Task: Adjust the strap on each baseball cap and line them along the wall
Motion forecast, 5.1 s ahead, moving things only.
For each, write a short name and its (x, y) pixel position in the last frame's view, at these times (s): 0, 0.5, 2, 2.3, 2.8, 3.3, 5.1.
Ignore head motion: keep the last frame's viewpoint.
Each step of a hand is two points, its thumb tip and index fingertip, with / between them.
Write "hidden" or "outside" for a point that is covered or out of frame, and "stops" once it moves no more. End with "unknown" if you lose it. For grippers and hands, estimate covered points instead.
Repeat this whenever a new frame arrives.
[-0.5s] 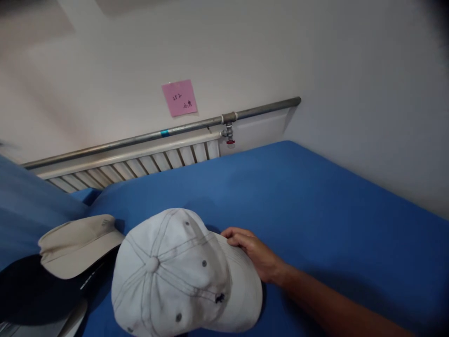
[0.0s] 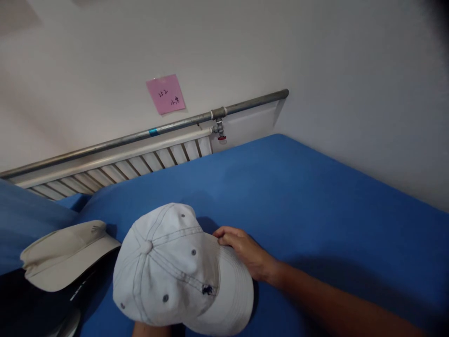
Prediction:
white cap with dark pony logo: (181, 268) (200, 240) (220, 248) (222, 250) (221, 245) (220, 239) (283, 128)
right hand: (219, 242)/(213, 242) (221, 229)/(218, 227) (237, 202)/(230, 203) (235, 205)/(230, 204) (234, 205)/(229, 207) (235, 203)/(232, 207) (302, 141)/(303, 143)

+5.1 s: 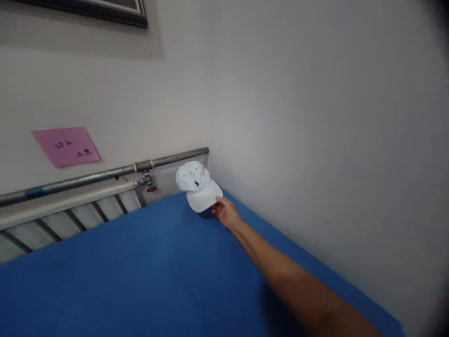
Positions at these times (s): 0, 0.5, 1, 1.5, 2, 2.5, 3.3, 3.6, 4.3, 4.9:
white cap with dark pony logo: (198, 185) (205, 188) (210, 191) stops

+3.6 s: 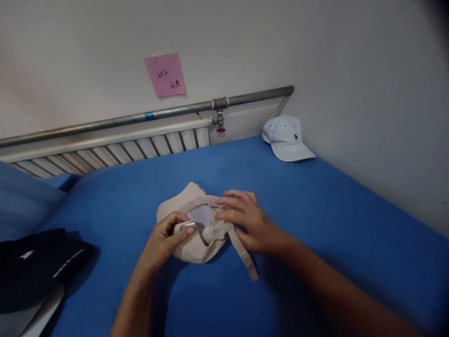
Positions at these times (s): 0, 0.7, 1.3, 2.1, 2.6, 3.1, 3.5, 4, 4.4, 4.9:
beige baseball cap: (194, 223) (190, 230) (188, 236) (196, 238) (201, 237) (203, 238) (204, 238) stops
left hand: (194, 227)/(190, 224) (189, 241)/(191, 239) (185, 237)/(189, 238) (179, 242)/(183, 240) (183, 249)/(186, 244) (185, 249)/(191, 244) (188, 247)/(191, 241) (189, 246)/(188, 242) (193, 244)/(190, 240) (194, 248)/(191, 243)
right hand: (232, 223)/(218, 221) (220, 229)/(210, 230) (212, 234)/(212, 244) (200, 244)/(203, 254) (200, 248)/(199, 253) (199, 251)/(200, 257) (200, 250)/(200, 256) (201, 249)/(203, 258) (205, 255)/(203, 245) (209, 257)/(204, 244)

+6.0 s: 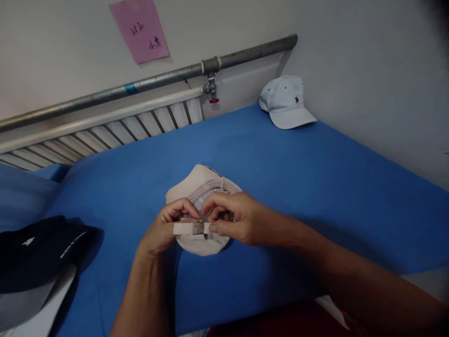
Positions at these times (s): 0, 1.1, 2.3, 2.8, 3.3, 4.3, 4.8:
left hand: (199, 222)/(195, 219) (182, 203)/(196, 210) (194, 225)/(190, 220) (196, 236)/(189, 230) (194, 222)/(193, 215) (197, 209)/(188, 205) (199, 209)/(189, 204)
right hand: (211, 228)/(203, 221) (203, 226)/(208, 212) (204, 225)/(206, 217) (204, 229)/(193, 227) (208, 222)/(206, 226) (208, 211)/(207, 216) (204, 210)/(203, 217)

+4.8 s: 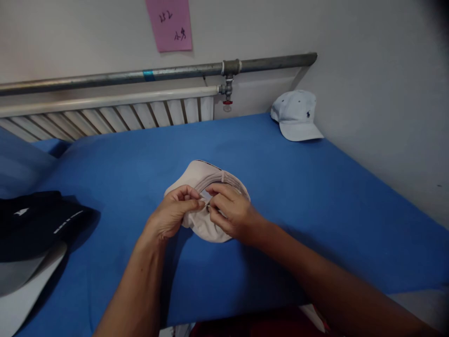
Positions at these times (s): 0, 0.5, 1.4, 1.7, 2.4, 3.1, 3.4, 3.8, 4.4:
left hand: (207, 203)/(197, 197) (207, 200)/(199, 198) (206, 202)/(200, 194) (208, 205)/(205, 198) (210, 210)/(207, 199) (212, 211)/(216, 196) (215, 216)/(216, 198) (207, 204)/(210, 196) (211, 213)/(213, 205)
right hand: (212, 205)/(210, 211) (210, 204)/(210, 211) (214, 205)/(211, 204) (212, 206)/(204, 200) (213, 208)/(207, 207) (219, 208)/(213, 209) (219, 209)/(213, 210) (217, 213)/(210, 214) (223, 215)/(216, 220)

